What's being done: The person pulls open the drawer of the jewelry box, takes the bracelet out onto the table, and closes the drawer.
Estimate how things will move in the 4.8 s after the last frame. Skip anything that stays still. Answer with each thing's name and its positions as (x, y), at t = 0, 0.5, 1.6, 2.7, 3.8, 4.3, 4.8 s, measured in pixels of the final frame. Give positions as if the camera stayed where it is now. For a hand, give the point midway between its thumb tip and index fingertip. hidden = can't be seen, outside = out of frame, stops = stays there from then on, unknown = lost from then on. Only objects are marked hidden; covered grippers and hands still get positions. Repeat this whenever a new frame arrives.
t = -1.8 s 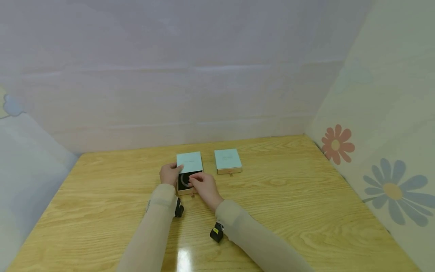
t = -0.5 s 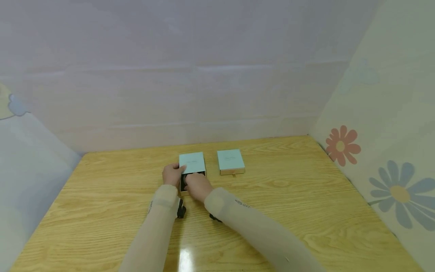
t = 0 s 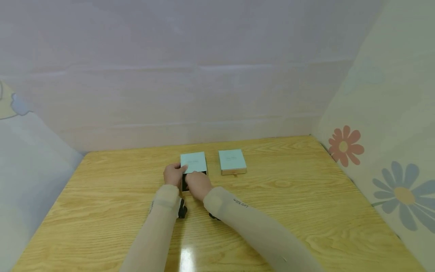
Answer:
pale pink bangle bracelet: hidden hidden (191, 175) (202, 175) (217, 173) (224, 170) hidden
right hand: (192, 189) (192, 190) (197, 180) (211, 169) (227, 169) (234, 166) unknown

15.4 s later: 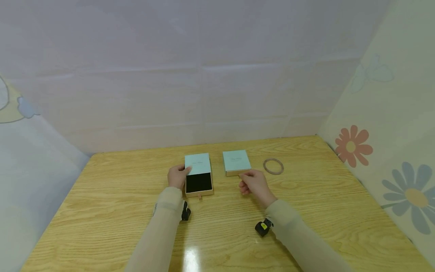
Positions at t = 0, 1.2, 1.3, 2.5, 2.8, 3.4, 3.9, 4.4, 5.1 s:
right hand: (244, 177) (234, 180) (233, 181) (223, 188) (220, 191) (216, 193) (213, 197) (209, 200) (203, 202)

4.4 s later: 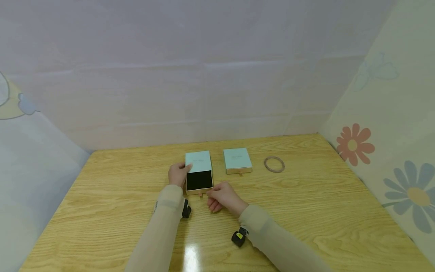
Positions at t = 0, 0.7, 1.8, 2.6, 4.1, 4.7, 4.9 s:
right hand: (210, 198) (204, 200) (202, 199) (201, 196) (201, 193) stops

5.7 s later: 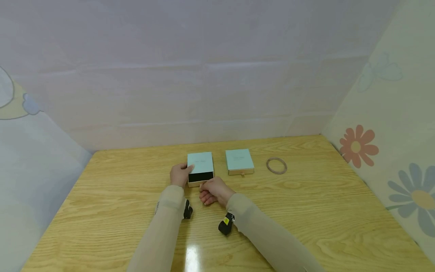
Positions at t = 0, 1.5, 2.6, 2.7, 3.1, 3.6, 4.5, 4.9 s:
right hand: (203, 191) (202, 189) (202, 187) (202, 187) (202, 186) (202, 185) stops

